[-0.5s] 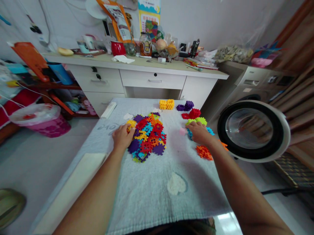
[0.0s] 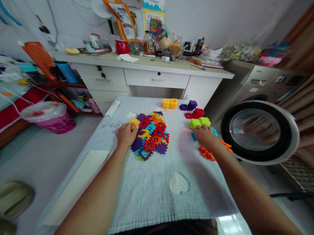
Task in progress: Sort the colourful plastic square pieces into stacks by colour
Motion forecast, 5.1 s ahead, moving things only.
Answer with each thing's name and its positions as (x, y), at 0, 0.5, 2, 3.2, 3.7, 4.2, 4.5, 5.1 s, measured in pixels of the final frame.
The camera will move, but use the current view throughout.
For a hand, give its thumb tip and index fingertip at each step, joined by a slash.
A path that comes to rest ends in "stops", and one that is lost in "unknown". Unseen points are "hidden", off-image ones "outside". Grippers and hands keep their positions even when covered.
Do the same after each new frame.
red square window piece: (156, 139) (158, 138) (185, 113) (187, 115) (187, 115) (187, 115) hidden hidden
red plastic square piece: hidden hidden (162, 126) (162, 125) (168, 125) (170, 122) (183, 111) (186, 115)
right hand: (198, 135)/(193, 133) (166, 137)/(158, 133) (187, 116)/(183, 112) (162, 130)/(160, 122) (171, 121)/(168, 120) (170, 126)/(171, 121) (186, 114)/(182, 110) (184, 116)/(182, 114)

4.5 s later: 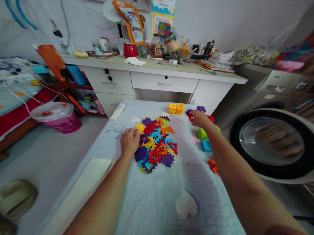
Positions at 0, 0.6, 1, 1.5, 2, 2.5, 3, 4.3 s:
solid purple square piece: (147, 122) (147, 122) (147, 122) (147, 121) (160, 113) (178, 125) (189, 113) (189, 112)
right hand: (194, 121)/(190, 116) (192, 123)/(190, 120) (167, 124)/(165, 120) (151, 122)/(150, 118) (163, 115)/(163, 115) (178, 128)/(178, 120) (191, 117)/(186, 113) (170, 120)/(167, 119)

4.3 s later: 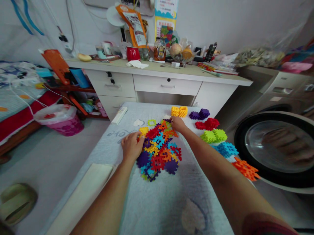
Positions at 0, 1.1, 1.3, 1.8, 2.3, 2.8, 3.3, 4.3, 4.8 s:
purple plastic piece: (169, 121) (205, 110) (204, 111) (204, 111) hidden hidden hidden hidden hidden
lime green plastic piece: (168, 127) (168, 127) (168, 127) (167, 125) (168, 131) (169, 132) (170, 132) (220, 131) (220, 132)
right hand: (172, 123)/(170, 122) (210, 113)/(208, 111) (209, 109)/(206, 108) (168, 124)/(165, 120) (171, 129)/(167, 124) (169, 129)/(167, 123) (171, 134)/(171, 129) (224, 133)/(214, 127) (219, 133)/(211, 124)

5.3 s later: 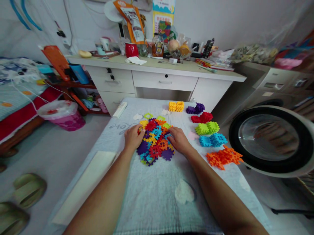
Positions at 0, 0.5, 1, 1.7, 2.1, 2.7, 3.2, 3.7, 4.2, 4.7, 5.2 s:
orange square window piece: (165, 131) (165, 133) (169, 132) (174, 133) (194, 138) (215, 158) (209, 157) (208, 158) (210, 157) stops
yellow plastic piece: (141, 129) (143, 132) (146, 129) (149, 129) stops
left hand: (144, 130)/(143, 126) (146, 131)/(146, 126) (148, 130)/(147, 124) (149, 131)/(149, 128) (147, 132)/(147, 128) (148, 133)/(147, 128) (148, 133)/(148, 129) (148, 133)/(148, 129) (147, 133)/(147, 128) (146, 130)/(145, 127) (149, 131)/(148, 128)
right hand: (169, 137)/(166, 131) (166, 137)/(162, 133) (172, 130)/(170, 131) (177, 138)/(172, 128) (198, 145)/(190, 133) (220, 162)/(214, 155) (216, 161)/(214, 159) (206, 159)/(203, 158) (185, 153)/(181, 147) (178, 148)/(176, 141) (182, 148)/(178, 141)

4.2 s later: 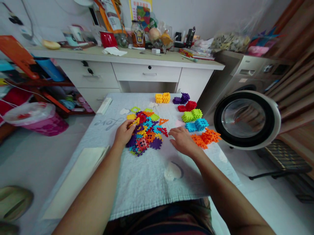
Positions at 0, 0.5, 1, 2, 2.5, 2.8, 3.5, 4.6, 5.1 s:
red triangular piece: (163, 131) (164, 132) (167, 132) (191, 103) (190, 103) (190, 103) hidden hidden hidden
orange square window piece: (150, 137) (150, 137) (150, 137) (150, 137) (150, 137) (150, 137) (153, 128) (168, 123) (196, 139)
red square window piece: (142, 144) (142, 144) (142, 144) (142, 144) (142, 144) (142, 144) (146, 134) stops
left hand: (135, 125)/(135, 121) (133, 123)/(132, 121) (136, 124)/(135, 121) (135, 124)/(134, 120) (136, 125)/(131, 119) (140, 149)/(132, 123) (146, 143)/(137, 127) (139, 135)/(137, 127) (139, 137)/(136, 126)
right hand: (171, 139)/(168, 135) (165, 136)/(163, 130) (168, 135)/(165, 129) (193, 103)/(193, 99) (167, 116)/(165, 114) (154, 133)/(151, 125) (156, 129)/(154, 128) (170, 129)/(165, 119) (200, 141)/(194, 136)

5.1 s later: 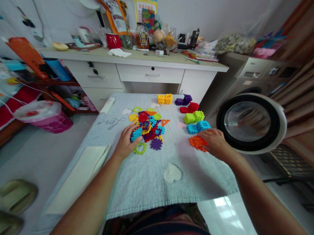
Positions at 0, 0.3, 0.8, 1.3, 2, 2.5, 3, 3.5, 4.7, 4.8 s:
red square window piece: (149, 135) (149, 135) (149, 135) (149, 135) (161, 130) (169, 131) (174, 125) (181, 107) stops
left hand: (140, 137)/(138, 126) (139, 137)/(137, 127) (133, 132)/(132, 127) (135, 133)/(136, 128) (139, 135)/(138, 128) (139, 135)/(137, 128) (129, 130)/(132, 129) (137, 134)/(136, 130) stops
right hand: (201, 143)/(196, 138) (205, 143)/(198, 141) (176, 143)/(172, 137) (155, 140)/(151, 133) (166, 128)/(165, 129) (167, 133)/(169, 126) (176, 130)/(171, 121) (184, 110)/(180, 106) (162, 132)/(157, 127) (162, 128)/(159, 126)

